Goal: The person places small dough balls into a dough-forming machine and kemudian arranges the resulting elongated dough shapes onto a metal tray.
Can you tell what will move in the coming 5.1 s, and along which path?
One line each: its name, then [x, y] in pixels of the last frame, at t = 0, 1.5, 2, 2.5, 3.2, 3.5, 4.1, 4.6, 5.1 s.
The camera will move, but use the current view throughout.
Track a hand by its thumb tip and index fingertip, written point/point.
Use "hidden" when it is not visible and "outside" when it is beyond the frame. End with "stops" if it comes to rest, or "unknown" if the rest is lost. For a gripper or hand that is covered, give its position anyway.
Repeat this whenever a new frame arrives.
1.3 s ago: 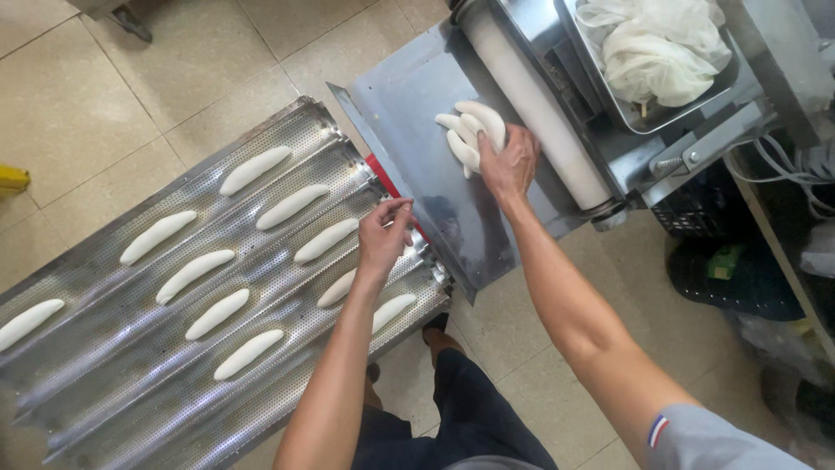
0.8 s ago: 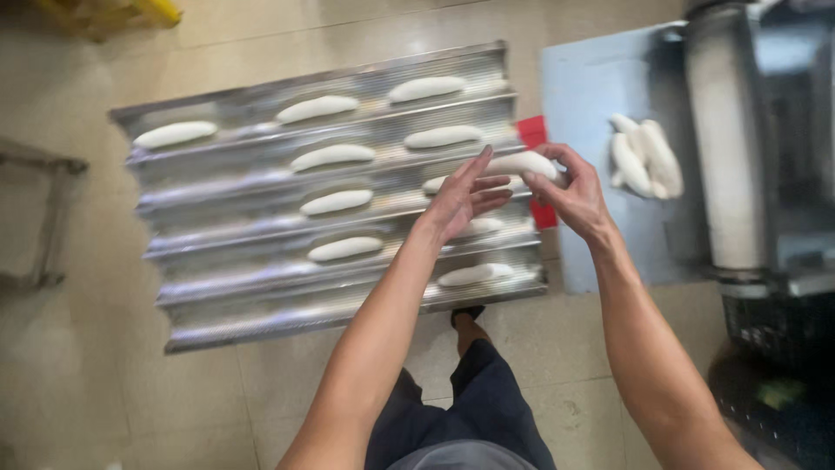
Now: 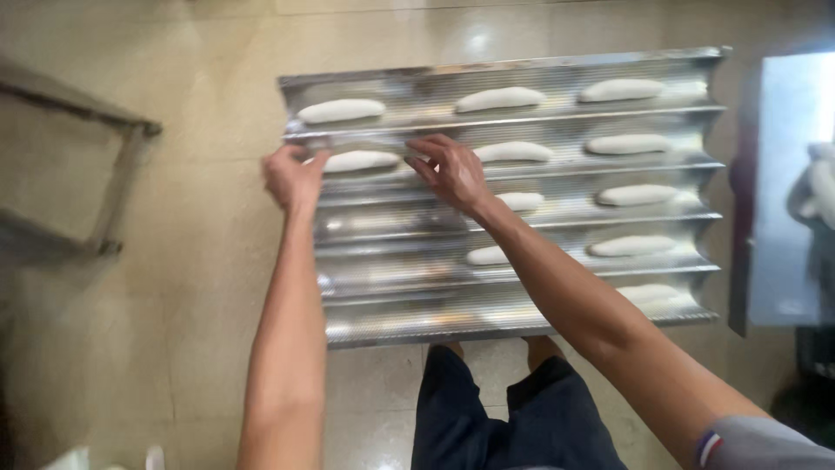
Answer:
elongated dough piece: [823, 189] [458, 227] [476, 307] stops
elongated dough piece: hidden hidden outside [819, 238] [812, 344] [576, 314] [469, 352] stops
left hand: [325, 155]/[301, 155] [422, 169]/[422, 168] [379, 197]/[356, 192] [524, 244]/[520, 234] [622, 277]/[607, 252] [507, 230]/[503, 230] [393, 212]/[373, 204] [518, 236]/[512, 225] [639, 265]/[631, 254]
right hand: [411, 161]/[410, 144] [465, 198]/[469, 178] [482, 209]/[479, 196] [746, 235]/[776, 220] [695, 270]/[664, 259] [527, 269]/[525, 244] [491, 232]/[491, 213] [778, 202]/[782, 203] [802, 228]/[818, 213]

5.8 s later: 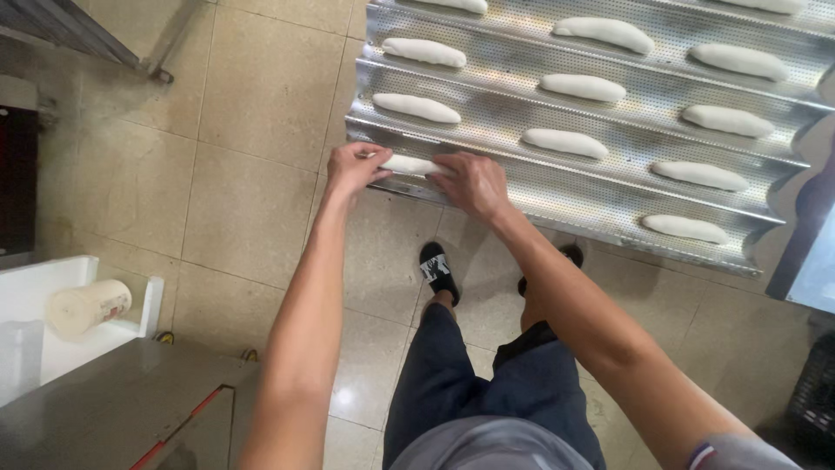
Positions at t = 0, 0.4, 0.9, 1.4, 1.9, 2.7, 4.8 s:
elongated dough piece: [408, 164] [430, 240] stops
elongated dough piece: outside outside [777, 111] [793, 112] [525, 239] [533, 390] [533, 390]
left hand: [389, 151]/[387, 150] [367, 196]/[348, 188] [539, 181]/[533, 176] [626, 169]/[607, 163] [479, 208]/[478, 210] [374, 278]/[379, 268] unknown
right hand: [436, 177]/[439, 161] [495, 186]/[494, 175] [730, 128]/[758, 126] [734, 125]/[733, 114] [514, 236]/[514, 214] [461, 266]/[456, 247] [315, 191]/[326, 187]

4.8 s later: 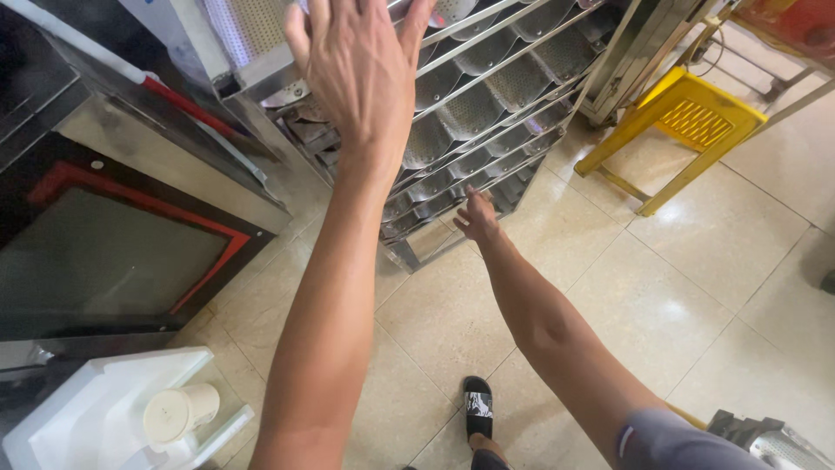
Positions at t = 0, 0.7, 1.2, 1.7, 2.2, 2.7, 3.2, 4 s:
perforated metal baguette tray: [463, 206] [472, 200] [459, 173] [542, 217] [572, 251] [555, 235] [536, 257] hidden
right hand: [467, 187]/[468, 190] [477, 213]/[470, 211] [547, 270]/[539, 264] [687, 366]/[658, 372] [709, 380]/[699, 384] [679, 355]/[684, 353] [787, 460]/[804, 453] unknown

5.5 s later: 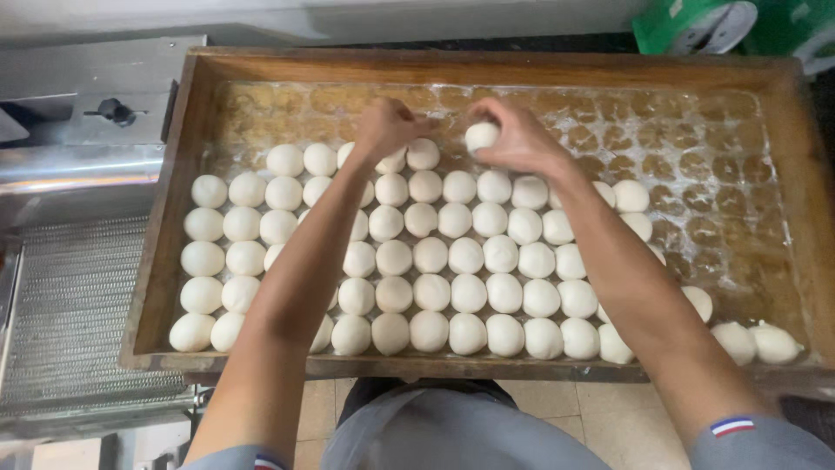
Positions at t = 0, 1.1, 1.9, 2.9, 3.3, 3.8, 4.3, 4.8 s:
round dough ball: [481, 136] outside hidden hidden hidden hidden hidden hidden
round dough ball: [423, 154] [6, 181] outside hidden hidden hidden hidden hidden
round dough ball: [284, 161] hidden hidden [268, 145] [248, 110] [120, 144] outside [0, 163]
round dough ball: [390, 159] [390, 159] [390, 159] [390, 159] [386, 143] [372, 72] [28, 103] hidden
round dough ball: [320, 159] [320, 159] [320, 159] [320, 159] [320, 159] [305, 145] [5, 143] outside
left hand: [430, 126]/[411, 130] outside/[12, 173] outside/[27, 147] [283, 161]/[269, 142] [257, 115]/[249, 93] [301, 157]/[295, 129] outside/[7, 130] outside
right hand: [481, 152]/[476, 114] outside outside [308, 87]/[316, 72] [372, 162]/[374, 132] [361, 53]/[352, 55] [8, 101]/[9, 78] outside

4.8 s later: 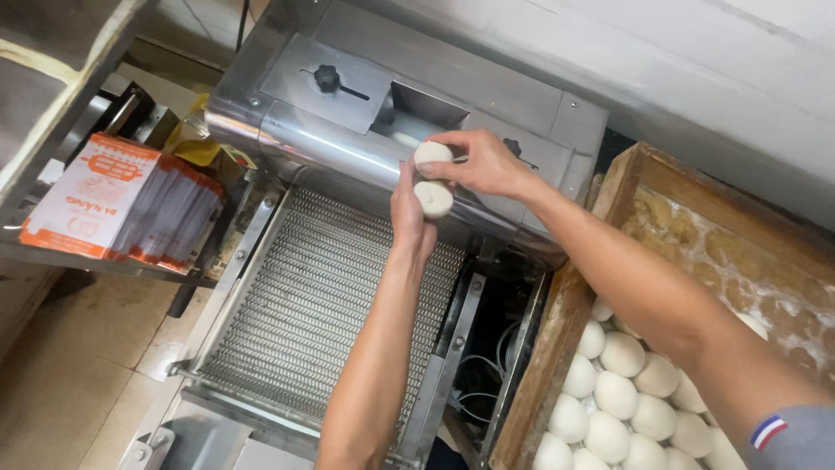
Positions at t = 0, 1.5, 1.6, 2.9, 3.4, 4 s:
left hand: [399, 165]/[422, 152] outside/[260, 448] outside outside outside outside
right hand: [432, 159]/[432, 142] [499, 276]/[485, 259] [431, 400]/[416, 380] outside outside outside

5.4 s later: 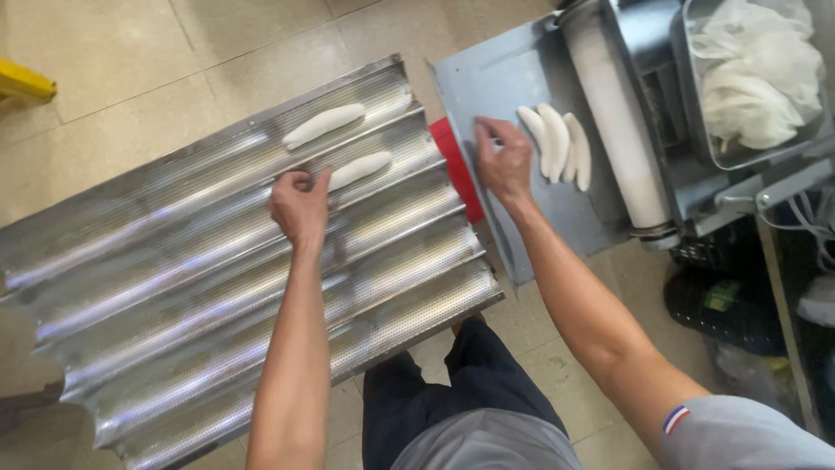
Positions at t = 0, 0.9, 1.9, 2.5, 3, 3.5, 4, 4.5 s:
elongated dough piece: [536, 136] [446, 185] [437, 221] stops
elongated dough piece: [556, 138] [556, 138] [564, 114] [466, 239] [465, 281] stops
elongated dough piece: [579, 150] [579, 150] [579, 150] [579, 150] [587, 135] [563, 156] [470, 238] [431, 278]
left hand: [331, 168]/[310, 177] [436, 168]/[441, 173] [448, 178]/[441, 175] [430, 205]/[429, 205] [391, 214]/[372, 225] [486, 202]/[476, 197] [441, 227]/[437, 226] [419, 235]/[410, 235]
right hand: [482, 135]/[483, 124] [474, 199]/[463, 169] [542, 129]/[557, 109] [463, 221]/[454, 198] [562, 156]/[571, 146] [563, 163]/[560, 150] [488, 237]/[483, 219] [557, 156]/[569, 146]

